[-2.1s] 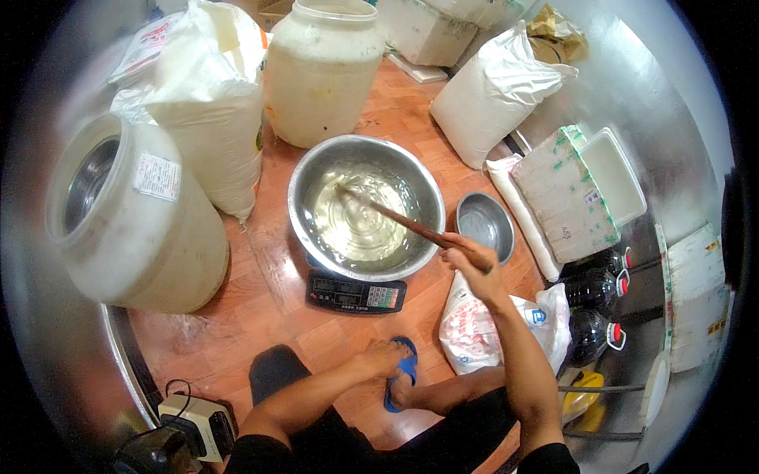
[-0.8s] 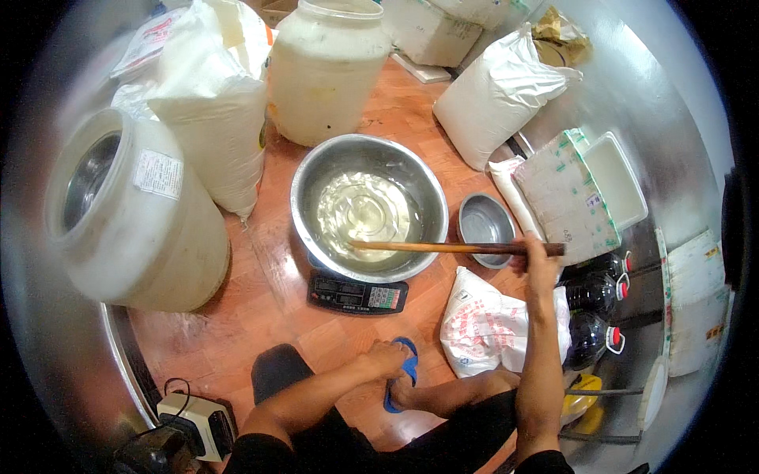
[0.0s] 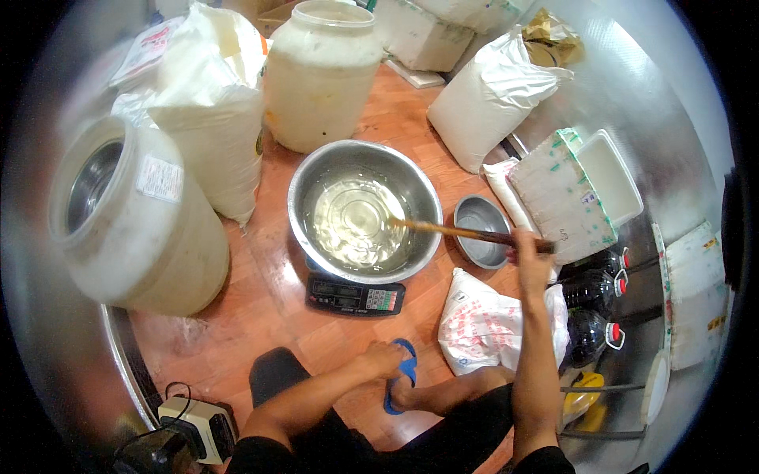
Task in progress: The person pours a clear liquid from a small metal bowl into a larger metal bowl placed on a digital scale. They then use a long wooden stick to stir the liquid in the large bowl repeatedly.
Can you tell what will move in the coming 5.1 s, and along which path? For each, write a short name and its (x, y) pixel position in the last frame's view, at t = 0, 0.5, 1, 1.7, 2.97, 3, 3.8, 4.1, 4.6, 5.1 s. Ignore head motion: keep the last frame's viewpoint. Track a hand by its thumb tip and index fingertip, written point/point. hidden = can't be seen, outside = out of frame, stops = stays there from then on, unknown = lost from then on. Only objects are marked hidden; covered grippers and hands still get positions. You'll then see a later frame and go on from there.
long wooden stirring stick: (472, 235) (462, 251) (428, 245) (434, 248) (448, 241) (456, 239) (441, 237) (416, 226) (433, 242) (452, 240)
right hand: (514, 233)/(506, 238) (522, 233)/(512, 241) (479, 257)/(471, 248) (495, 247)/(485, 247) (513, 231)/(503, 234) (515, 232)/(505, 234) (502, 231)/(490, 234) (475, 239)/(465, 240) (492, 236)/(481, 238) (510, 234)/(500, 238)

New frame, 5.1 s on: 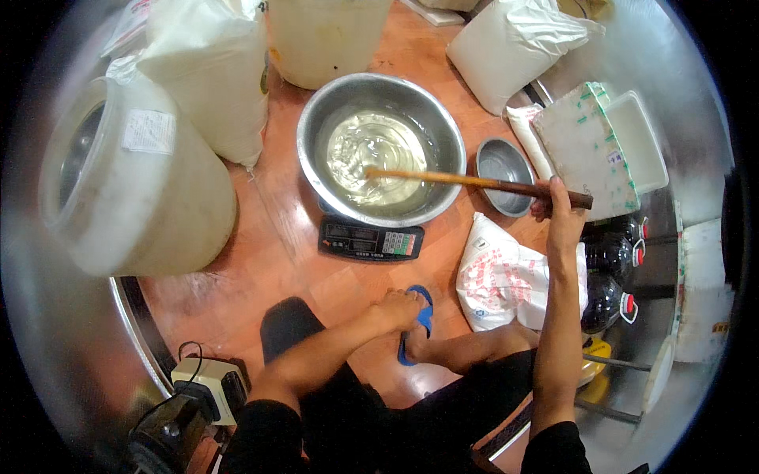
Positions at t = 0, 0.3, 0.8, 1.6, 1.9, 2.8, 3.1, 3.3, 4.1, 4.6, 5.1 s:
long wooden stirring stick: (479, 182) (464, 181) (481, 179) (464, 185) (455, 160) (490, 176) (446, 174) (491, 190) (444, 158) (472, 166) (473, 165)
right hand: (544, 182)/(531, 185) (529, 181)/(519, 183) (542, 181)/(532, 182) (540, 180)/(523, 184) (511, 185)/(504, 179) (559, 180)/(544, 184) (518, 186)/(506, 184) (572, 182)/(556, 190) (497, 191)/(492, 177) (537, 186)/(527, 181) (549, 178)/(537, 177)

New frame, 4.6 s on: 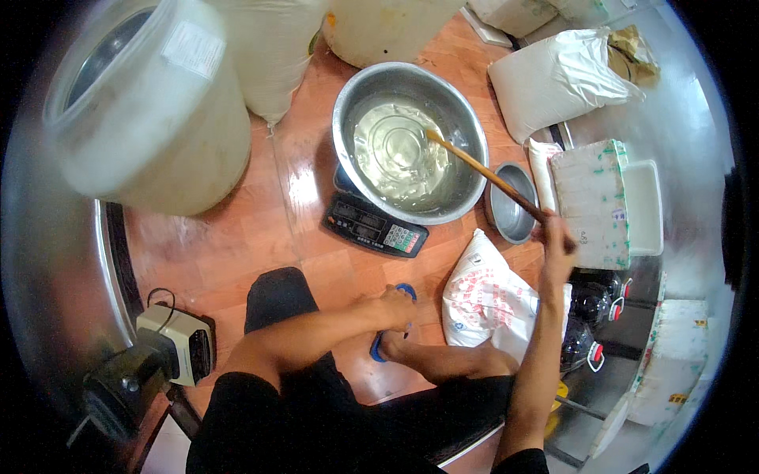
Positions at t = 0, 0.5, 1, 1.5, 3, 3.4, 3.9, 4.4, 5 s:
long wooden stirring stick: (502, 185) (502, 184) (488, 178) (477, 181) (504, 191) (502, 187) (482, 181) (485, 190) (491, 209)
right hand: (556, 220)/(547, 213) (568, 217)/(556, 212) (550, 214)/(540, 208) (545, 215)/(532, 210) (565, 220)/(552, 217) (558, 214)/(545, 210) (548, 216)/(535, 210) (559, 215)/(546, 213) (575, 224)/(560, 224)

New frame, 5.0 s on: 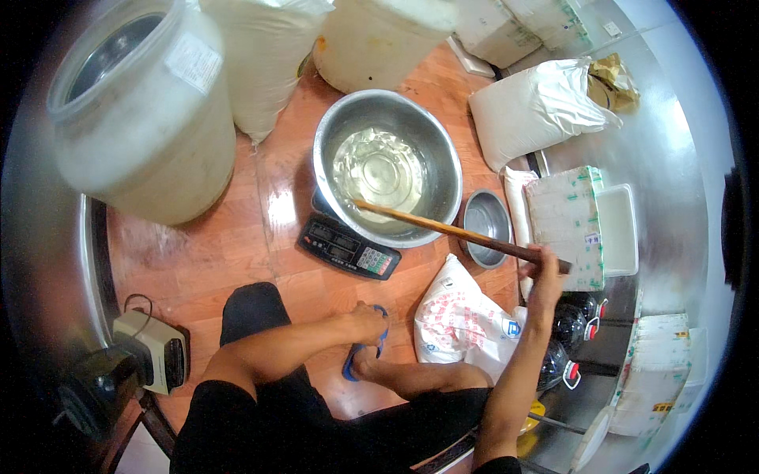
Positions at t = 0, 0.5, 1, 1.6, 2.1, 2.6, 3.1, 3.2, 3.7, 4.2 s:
long wooden stirring stick: (463, 233) (443, 207) (449, 195) (453, 198) (458, 196) (460, 199) (458, 204) (466, 216) (473, 208) (448, 203)
right hand: (545, 247)/(529, 248) (519, 237)/(506, 235) (504, 236)/(494, 230) (505, 238)/(497, 232) (511, 234)/(502, 230) (516, 237)/(507, 233) (522, 237)/(509, 235) (539, 240)/(525, 239) (530, 242)/(518, 239) (505, 237)/(494, 231)

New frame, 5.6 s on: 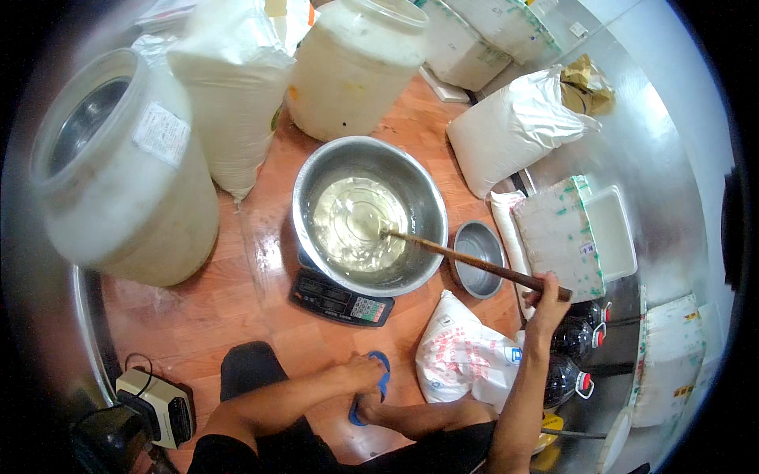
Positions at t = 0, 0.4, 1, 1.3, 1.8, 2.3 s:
long wooden stirring stick: (478, 263) (434, 265) (443, 226) (408, 220) (398, 215) (411, 269)
large metal bowl: (370, 216) (370, 216) (370, 216) (370, 216) (372, 217) (379, 244)
left hand: (375, 390)/(378, 371) (382, 390)/(383, 367) (397, 350)/(385, 323) (351, 314)/(333, 299) (301, 284)/(309, 275) (264, 297)/(286, 285)
right hand: (549, 274)/(535, 278) (519, 276)/(505, 279) (508, 255)/(496, 257) (471, 227)/(464, 229) (446, 211)/(438, 214) (464, 270)/(454, 273)

